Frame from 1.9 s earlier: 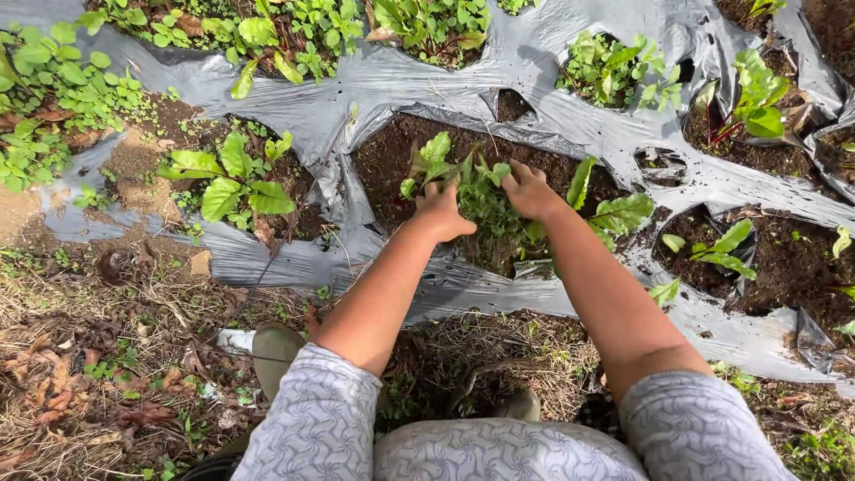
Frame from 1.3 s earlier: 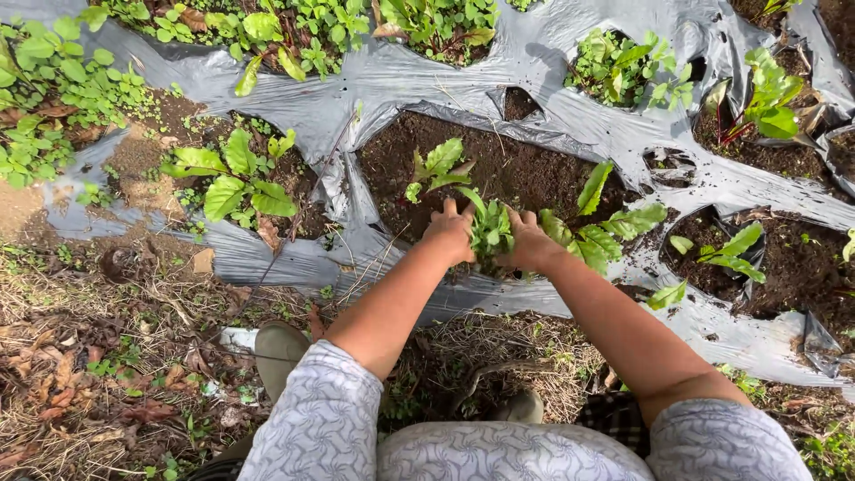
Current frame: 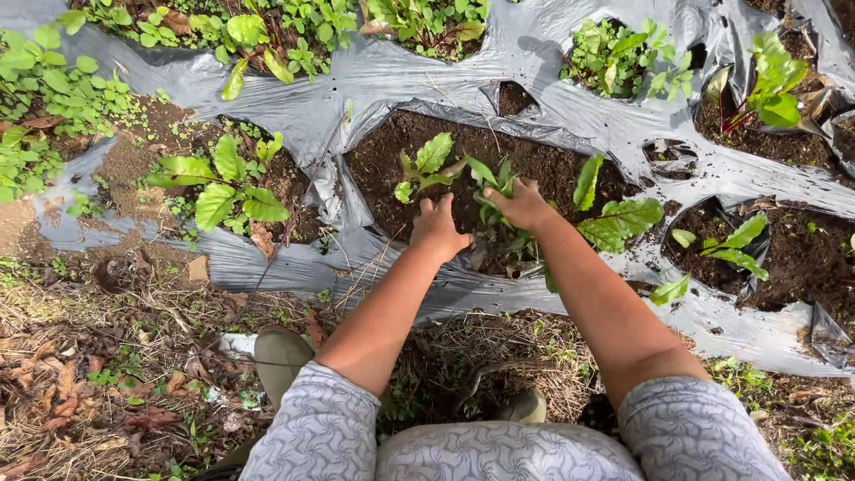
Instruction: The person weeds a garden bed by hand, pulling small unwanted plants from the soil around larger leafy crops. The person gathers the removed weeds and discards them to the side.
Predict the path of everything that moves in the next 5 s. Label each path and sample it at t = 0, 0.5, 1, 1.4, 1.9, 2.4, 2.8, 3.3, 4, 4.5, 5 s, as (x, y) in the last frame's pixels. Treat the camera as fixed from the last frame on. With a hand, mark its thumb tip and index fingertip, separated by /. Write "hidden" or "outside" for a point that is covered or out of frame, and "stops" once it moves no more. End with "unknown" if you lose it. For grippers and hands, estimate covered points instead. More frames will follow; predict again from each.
bunch of long-leaved weeds: (496, 198) (562, 170) (753, 345) hidden hidden hidden hidden hidden hidden hidden hidden
left hand: (468, 236)/(446, 197) (565, 204)/(552, 179) (741, 379)/(752, 330) (508, 248)/(505, 237) (498, 233)/(488, 188) (493, 229)/(497, 223) (515, 204)/(497, 201) (451, 226)/(462, 190) (424, 221)/(430, 188) (412, 222)/(381, 206) (376, 225)/(362, 200)
right hand: (478, 189)/(512, 180) (547, 188)/(559, 169) (724, 352)/(755, 336) (625, 234)/(624, 224) (544, 194)/(558, 149) (564, 178)/(566, 167) (572, 227)/(583, 203) (523, 190)/(507, 184) (474, 179)/(480, 134) (417, 195)/(411, 170) (428, 174)/(393, 150)

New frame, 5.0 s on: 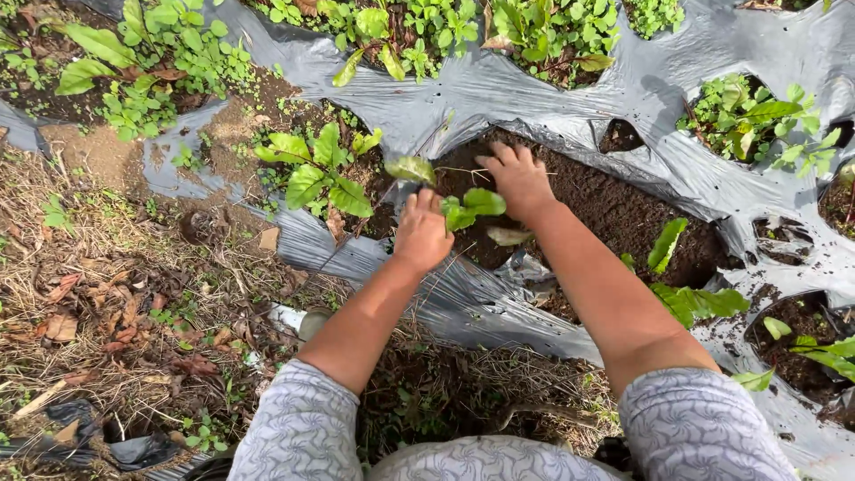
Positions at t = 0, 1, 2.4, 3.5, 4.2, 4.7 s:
left hand: (447, 235)/(439, 207) (458, 237)/(440, 220) (424, 298)/(422, 293) (392, 237)/(395, 223) (360, 309)/(357, 302) (523, 264)/(527, 223)
right hand: (511, 195)/(482, 163) (481, 261)/(481, 240) (443, 324)/(443, 323) (487, 389)/(479, 370) (516, 351)/(500, 334) (775, 281)/(753, 269)

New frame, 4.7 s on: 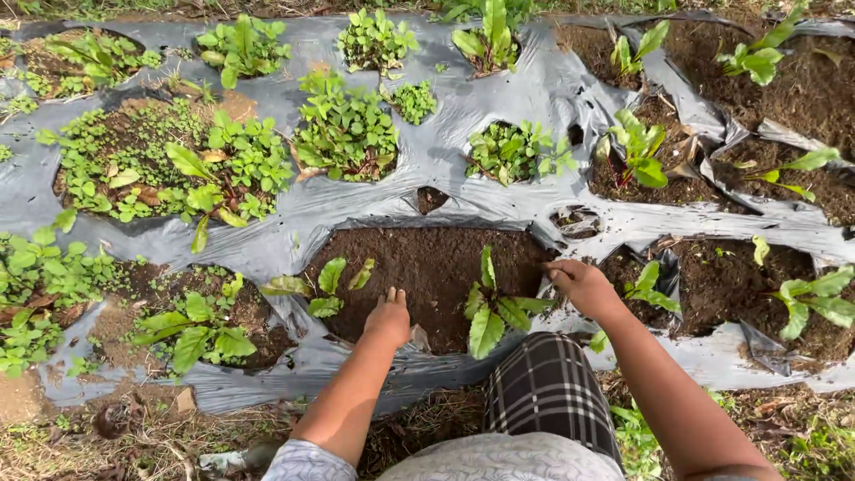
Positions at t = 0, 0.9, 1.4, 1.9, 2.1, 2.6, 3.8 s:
bunch of small round-leaved weeds: (517, 152) (517, 152) (517, 152) (488, 198) (476, 196) (436, 193) (446, 204)
left hand: (406, 327)/(398, 292) (431, 256)/(425, 250) (446, 237)/(448, 226) (467, 190)/(465, 186) (458, 206)/(461, 199) (426, 191)/(428, 185) (437, 201)/(438, 192)
right hand: (556, 273)/(546, 268) (515, 201)/(512, 196) (522, 195)/(522, 188) (477, 220)/(478, 206) (510, 192)/(500, 188) (528, 184)/(537, 185) (517, 183)/(529, 151)

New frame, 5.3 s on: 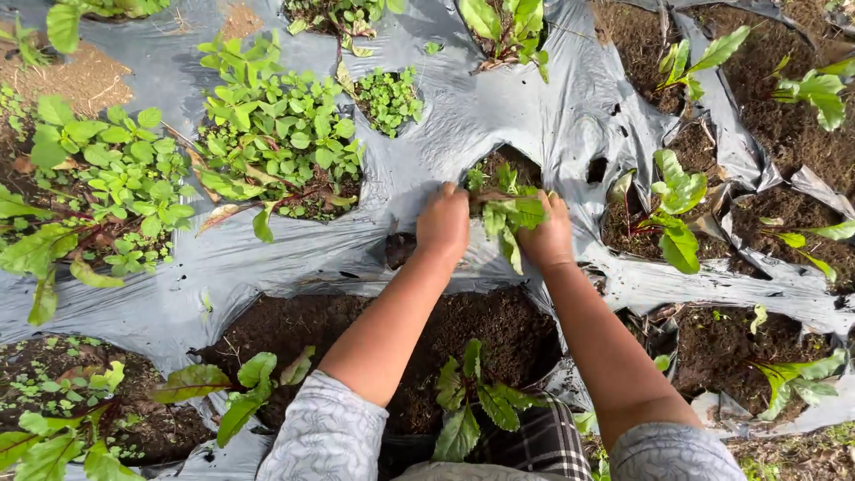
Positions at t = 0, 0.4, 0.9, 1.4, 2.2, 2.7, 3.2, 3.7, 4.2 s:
bunch of small round-leaved weeds: (473, 187) (487, 174) (469, 166) (461, 187) (456, 191) (461, 187) (415, 213) (391, 234) (266, 225)
left hand: (463, 212)/(460, 201) (482, 194)/(492, 183) (471, 170)/(466, 171) (456, 204)/(455, 186) (448, 196)/(451, 188) (464, 206)/(459, 195) (439, 221)/(432, 213) (396, 247)/(379, 231) (244, 224)/(233, 220)
right hand: (522, 217)/(532, 195) (515, 217)/(534, 203) (519, 222)/(530, 200) (516, 225)/(530, 198) (517, 213)/(525, 199) (512, 199)/(528, 196) (526, 222)/(529, 207) (402, 264)/(398, 242) (334, 214)/(340, 177)

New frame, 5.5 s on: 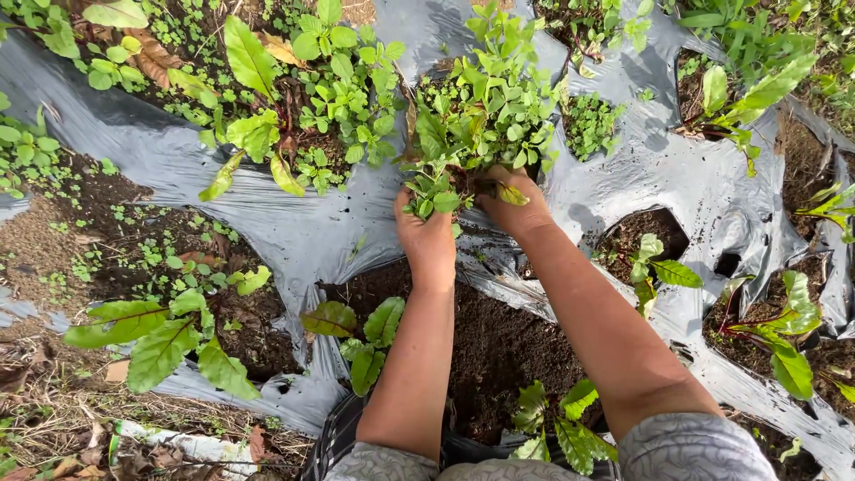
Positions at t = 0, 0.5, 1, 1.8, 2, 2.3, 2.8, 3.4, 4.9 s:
bunch of small round-leaved weeds: (433, 191) (434, 191) (436, 192) (438, 190) (438, 187) (438, 190) (455, 191) (516, 202) (489, 200)
left hand: (450, 184)/(422, 174) (458, 184)/(431, 178) (458, 181)/(438, 173) (456, 183)/(437, 177) (453, 187)/(434, 178) (456, 190)/(435, 176) (464, 195)/(442, 179) (527, 227)/(493, 170) (458, 421)/(466, 376)
right hand: (480, 198)/(487, 176) (508, 155)/(529, 125) (528, 203)/(522, 192) (517, 218)/(510, 167) (496, 195)/(496, 184) (514, 171)/(522, 141) (587, 224)/(592, 188) (645, 196)/(645, 204) (587, 404)/(626, 374)

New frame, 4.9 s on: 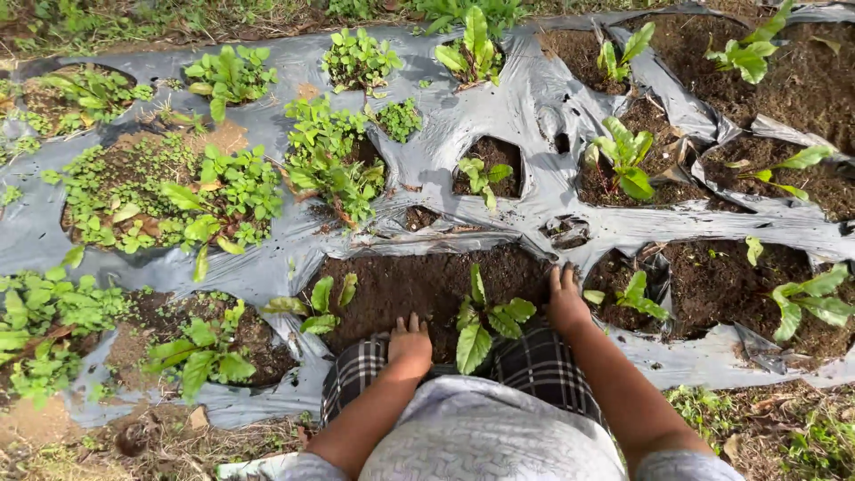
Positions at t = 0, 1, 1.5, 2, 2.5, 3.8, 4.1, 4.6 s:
bunch of small round-leaved weeds: (350, 198) (350, 198) (350, 198) (330, 183) (267, 218) (256, 225) (257, 223) (247, 223)
left hand: (428, 358)/(423, 324) (391, 290)/(392, 277) (294, 261)/(297, 253) (288, 246)/(284, 228) (283, 248)/(281, 245) (263, 244)/(263, 249) stops
right hand: (542, 305)/(557, 265) (533, 301)/(551, 263) (482, 237)/(486, 222) (336, 221)/(354, 203) (371, 196)/(378, 152) (308, 231)/(329, 222) (358, 202)/(354, 183) (338, 191)/(341, 184)

